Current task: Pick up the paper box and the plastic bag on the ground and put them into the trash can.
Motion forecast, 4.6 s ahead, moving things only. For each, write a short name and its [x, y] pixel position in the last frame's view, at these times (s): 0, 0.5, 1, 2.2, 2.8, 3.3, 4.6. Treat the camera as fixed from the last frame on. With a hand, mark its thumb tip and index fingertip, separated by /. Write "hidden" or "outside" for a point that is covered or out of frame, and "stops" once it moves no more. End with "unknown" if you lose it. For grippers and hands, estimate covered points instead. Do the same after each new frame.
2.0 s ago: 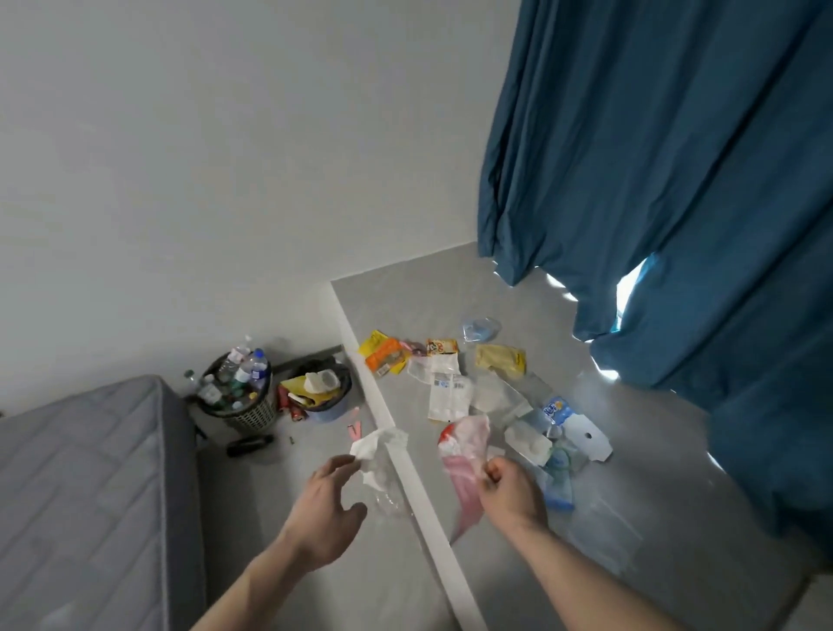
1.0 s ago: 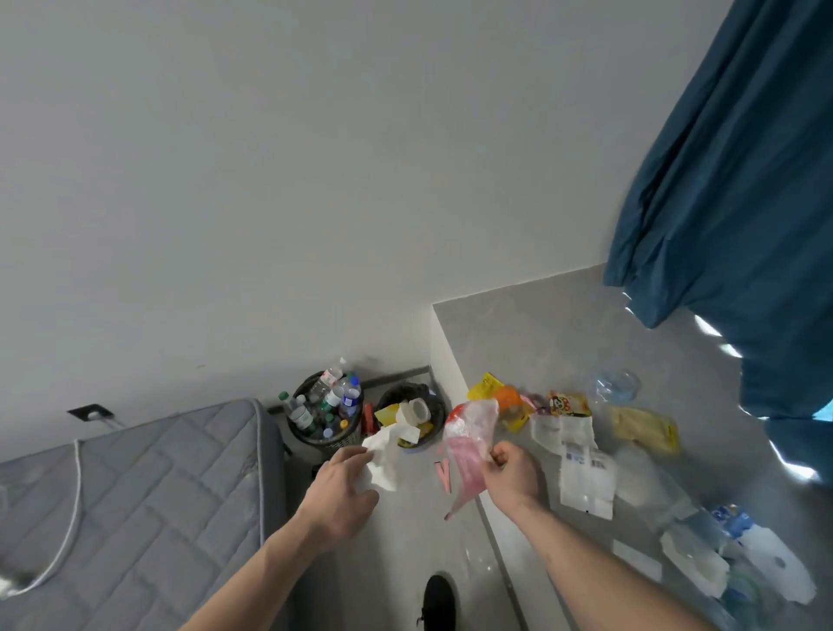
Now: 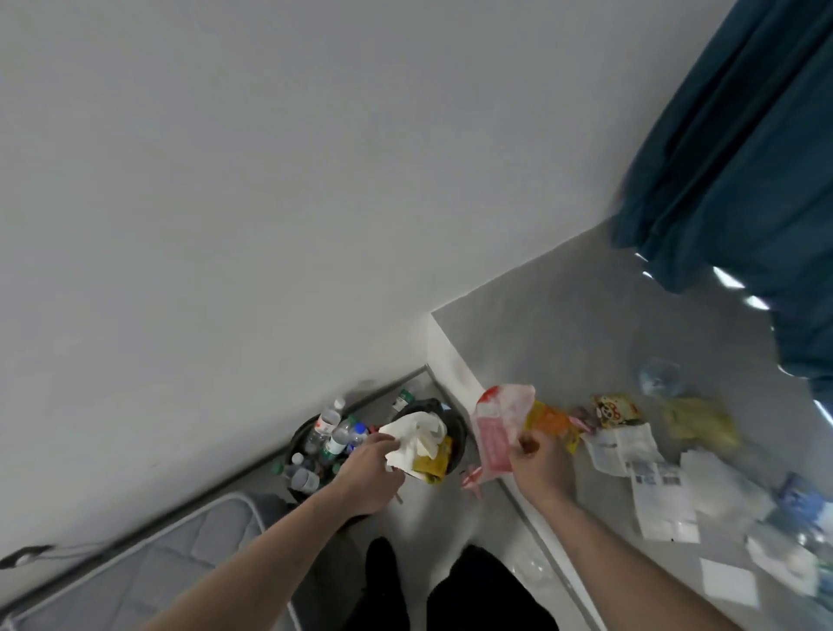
crumpled white paper: [414, 438] [427, 419] [428, 427] [422, 444] stops
pink plastic bag: [500, 427] [471, 401] [447, 422] [439, 436] stops
left hand: [397, 475]/[397, 448] [420, 429]/[422, 415] [421, 434]/[428, 433] [407, 422]/[417, 413] [417, 432]/[444, 395] [539, 535]/[573, 473] outside
right hand: [513, 448]/[518, 456] [478, 418]/[478, 416] [456, 427]/[458, 425] [446, 440]/[446, 428] [500, 484]/[522, 454] outside/[687, 622] outside

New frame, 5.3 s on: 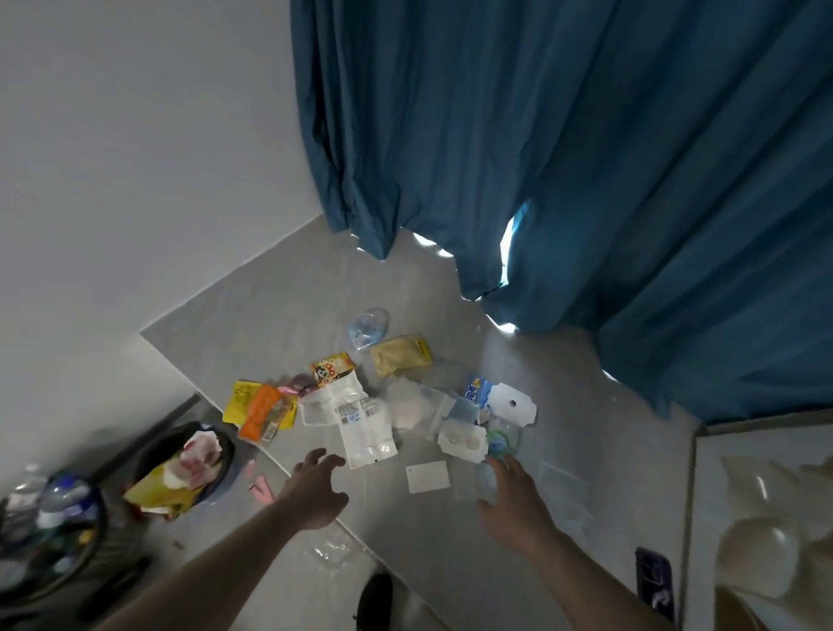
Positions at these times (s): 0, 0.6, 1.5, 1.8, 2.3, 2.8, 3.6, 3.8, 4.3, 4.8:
translucent pouch with barcode: [367, 431] [367, 431] [387, 424] [394, 452] [449, 529] [397, 624] outside outside outside outside
clear plastic bag: [418, 405] [418, 405] [440, 419] [476, 443] [539, 502] [501, 522] outside outside [163, 535] [108, 476]
left hand: [344, 496]/[345, 459] [373, 463]/[367, 447] [375, 441]/[373, 437] [378, 470]/[379, 464] [428, 573]/[428, 574] outside outside outside outside outside
right hand: [477, 499]/[488, 455] [430, 412]/[447, 386] [451, 423]/[456, 426] [494, 456]/[496, 460] [568, 525]/[581, 532] [538, 551]/[538, 548] outside outside [173, 563]/[178, 554] [107, 499]/[118, 483]

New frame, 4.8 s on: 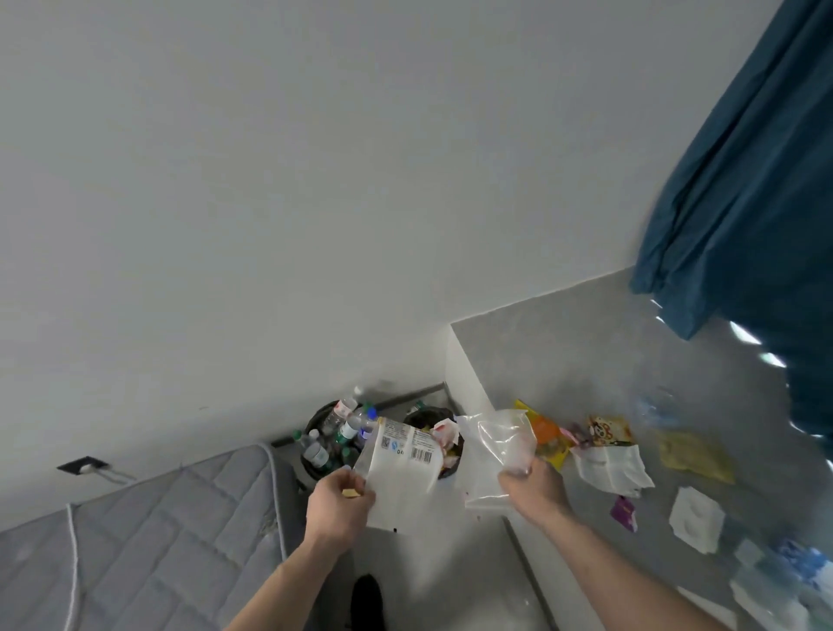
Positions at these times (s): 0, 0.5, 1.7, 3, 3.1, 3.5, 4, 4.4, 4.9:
translucent pouch with barcode: [402, 474] [393, 408] [425, 418] hidden hidden [435, 413] hidden hidden hidden
clear plastic bag: [495, 454] [482, 423] [452, 426] [435, 440] [436, 436] [442, 441] stops
left hand: [369, 497]/[362, 500] [362, 417]/[362, 414] [408, 411]/[415, 411] [424, 435]/[428, 431] [426, 432]/[429, 427] [420, 414]/[426, 407] [430, 391]/[444, 378] [480, 418]/[504, 398] [568, 598]/[596, 540]
right hand: [508, 478]/[508, 467] [486, 438]/[494, 437] [455, 430]/[462, 429] [436, 441]/[453, 443] [435, 436]/[458, 439] [443, 434]/[461, 424] [471, 407]/[501, 403] [516, 500]/[564, 495] outside

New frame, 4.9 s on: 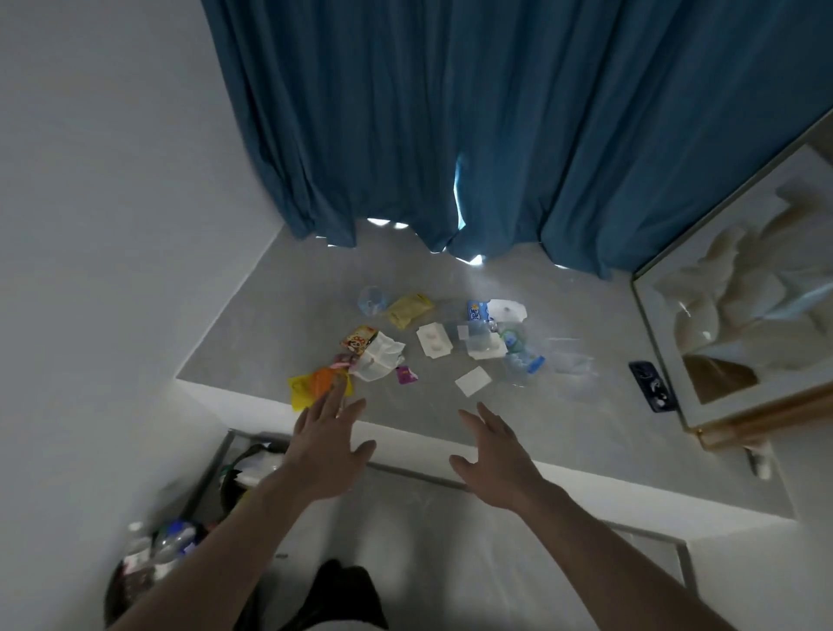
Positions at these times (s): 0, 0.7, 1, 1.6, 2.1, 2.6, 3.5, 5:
white paper box with clear sleeve: [485, 342] [485, 342] [485, 342] [485, 342] [485, 342] [484, 341] [487, 375] [527, 383]
clear and blue plastic bags: [523, 358] [523, 358] [523, 358] [523, 358] [523, 358] [523, 358] [512, 350] [590, 354]
left hand: [374, 439]/[364, 393] [503, 383]/[486, 344] [537, 362]/[515, 327] [553, 361]/[517, 328] [511, 335]/[480, 319] [492, 345]/[462, 354] [487, 381]/[468, 377] [537, 399]/[525, 398]
right hand: [451, 455]/[461, 406] [591, 392]/[595, 353] [611, 373]/[611, 341] [597, 339]/[584, 314] [562, 356]/[578, 337] [559, 367]/[587, 351] [514, 355]/[531, 327] [607, 357]/[605, 356]

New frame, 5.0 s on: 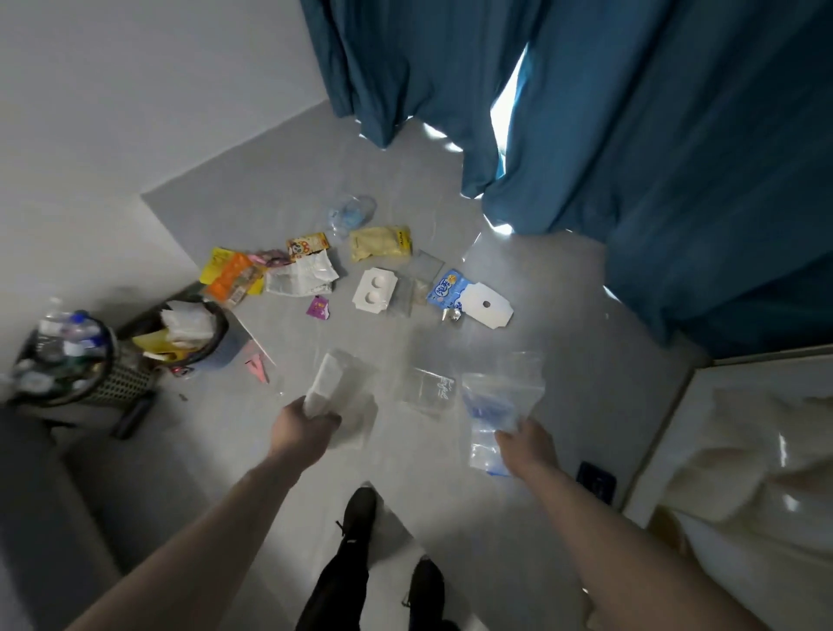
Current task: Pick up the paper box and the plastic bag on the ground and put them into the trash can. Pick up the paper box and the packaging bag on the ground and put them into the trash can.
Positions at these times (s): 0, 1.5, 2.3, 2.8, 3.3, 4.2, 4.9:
white paper box with clear sleeve: [338, 394] outside outside outside [130, 287] [186, 322] [165, 321]
clear and blue plastic bags: [497, 416] [91, 340] [23, 240] [62, 233] [157, 283] [206, 329] [187, 319]
left hand: [335, 420]/[328, 409] outside outside outside [112, 288]/[117, 287] [174, 327]/[175, 321] [110, 306]/[122, 294]
right hand: [502, 434]/[511, 432] [77, 344]/[113, 338] [21, 240]/[30, 236] [59, 232]/[68, 231] [154, 280]/[167, 283] [202, 333]/[209, 339] [140, 310]/[169, 299]

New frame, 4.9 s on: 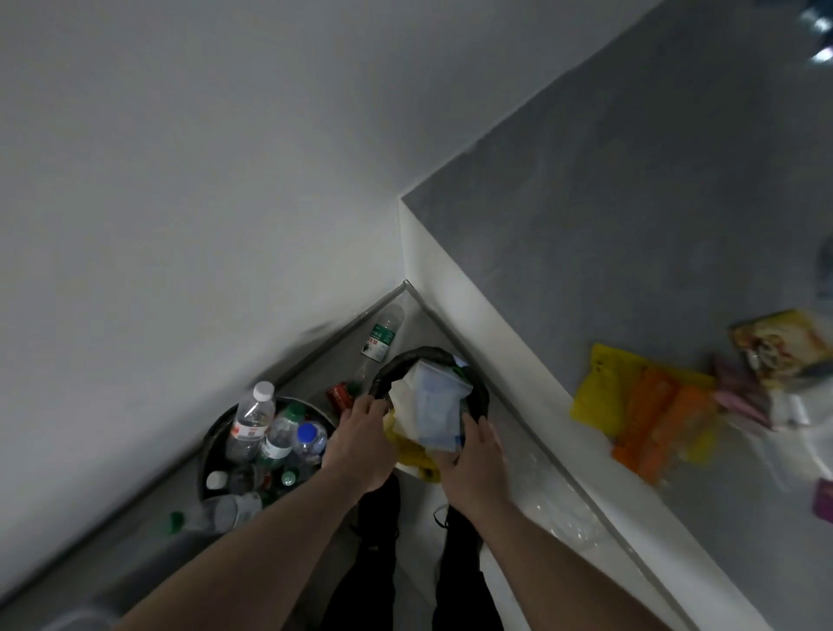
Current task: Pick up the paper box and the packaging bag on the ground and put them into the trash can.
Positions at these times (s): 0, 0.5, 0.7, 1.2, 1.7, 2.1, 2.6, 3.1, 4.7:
orange and yellow snack wrappers: [649, 412] [649, 412] [649, 412] [649, 412] [649, 412] [649, 412] [664, 421] [661, 424] outside
cartoon snack packet and white wrapper: [791, 403] [791, 403] [791, 403] [791, 403] [791, 403] [791, 403] [769, 418] [759, 434] outside
left hand: [386, 438]/[385, 397] outside/[377, 557] outside unknown
right hand: [440, 446]/[468, 412] outside/[586, 579] outside unknown

